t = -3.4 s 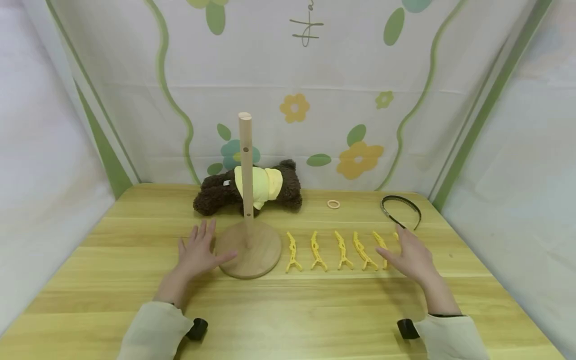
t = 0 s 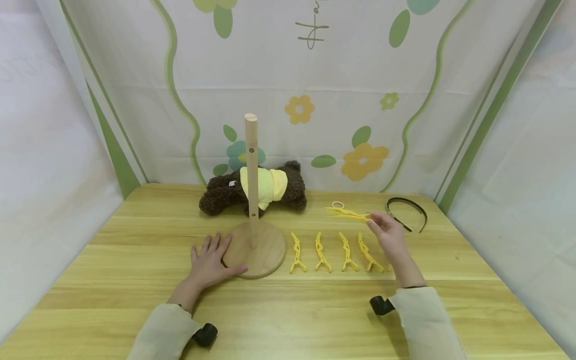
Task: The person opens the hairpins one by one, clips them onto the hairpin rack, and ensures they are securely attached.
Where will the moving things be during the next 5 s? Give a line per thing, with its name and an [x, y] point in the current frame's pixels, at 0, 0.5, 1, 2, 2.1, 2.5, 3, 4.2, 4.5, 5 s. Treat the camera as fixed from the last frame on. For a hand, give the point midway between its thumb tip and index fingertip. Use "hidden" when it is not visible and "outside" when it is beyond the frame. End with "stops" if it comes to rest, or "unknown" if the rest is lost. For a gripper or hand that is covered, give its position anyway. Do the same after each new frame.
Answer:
yellow hair clip: [351, 214] [294, 216] [266, 225] [259, 232] stops
right hand: [368, 219] [312, 219] [281, 225] [274, 230] [274, 230] [276, 227] [325, 219] [404, 258] [400, 262] [395, 262]

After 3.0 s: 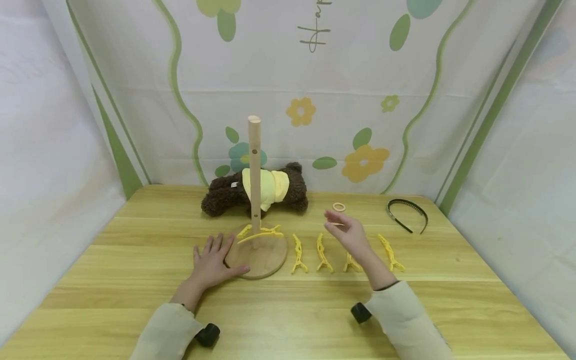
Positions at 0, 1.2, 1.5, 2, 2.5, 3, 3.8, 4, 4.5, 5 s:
yellow hair clip: [390, 251] [390, 251] [390, 251] [390, 251] [392, 250] [393, 248] [378, 227] [355, 216] [292, 210] [264, 216]
right hand: [327, 220] [405, 259] [401, 263] [396, 263] [403, 263] [409, 261] [395, 235] [372, 226] [310, 215] [281, 219]

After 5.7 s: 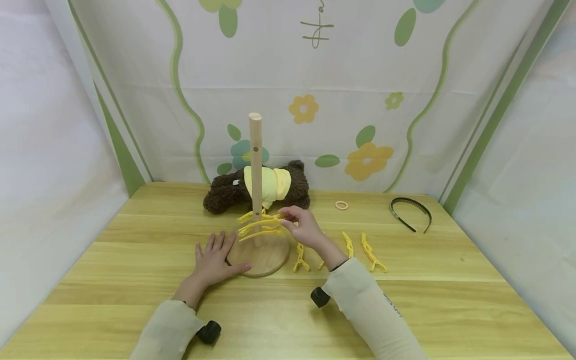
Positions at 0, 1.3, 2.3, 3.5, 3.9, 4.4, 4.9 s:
yellow hair clip: [370, 252] [370, 252] [370, 252] [374, 253] [378, 250] [362, 236] [318, 212]
right hand: [278, 219] [359, 223] [384, 263] [384, 264] [389, 259] [375, 245] [333, 217]

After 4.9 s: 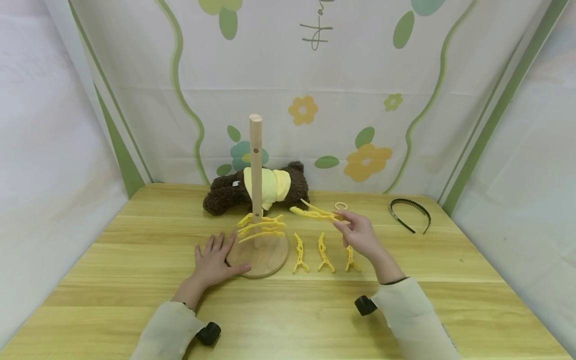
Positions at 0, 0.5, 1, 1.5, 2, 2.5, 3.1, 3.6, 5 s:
yellow hair clip: [318, 213] [273, 209] [263, 207] stops
right hand: [333, 218] [293, 208] [280, 207] [279, 209] [275, 207] [275, 206] [290, 200] [346, 217] [359, 261]

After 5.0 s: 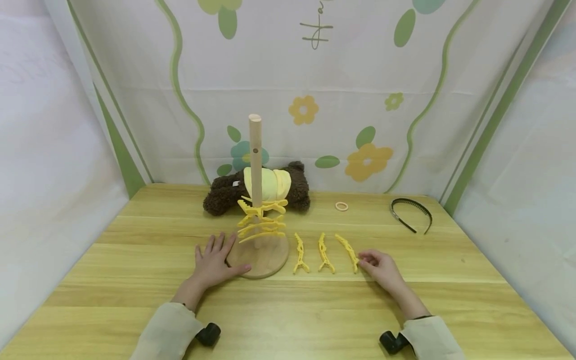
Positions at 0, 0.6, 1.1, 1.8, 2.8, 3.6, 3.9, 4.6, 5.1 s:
yellow hair clip: [349, 251] [351, 251] [349, 251] [355, 248] [355, 225] [291, 186] [270, 189] [257, 191] [258, 192]
right hand: [359, 262] [355, 263] [361, 264] [369, 257] [372, 234] [308, 194] [287, 194] [277, 194] [276, 196]

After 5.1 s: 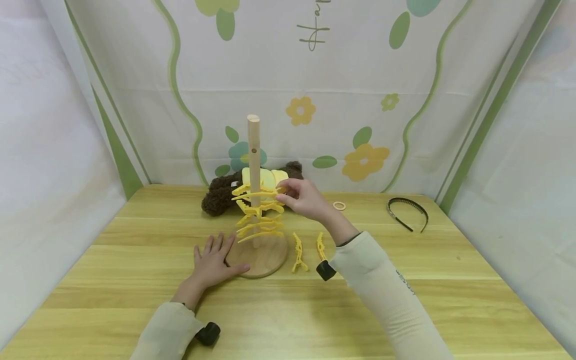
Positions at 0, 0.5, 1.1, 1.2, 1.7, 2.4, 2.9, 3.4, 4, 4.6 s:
right hand: [275, 196] [281, 193] [327, 225] [330, 232] [330, 251] [330, 263] [330, 258] [331, 258] [336, 256] [345, 251]

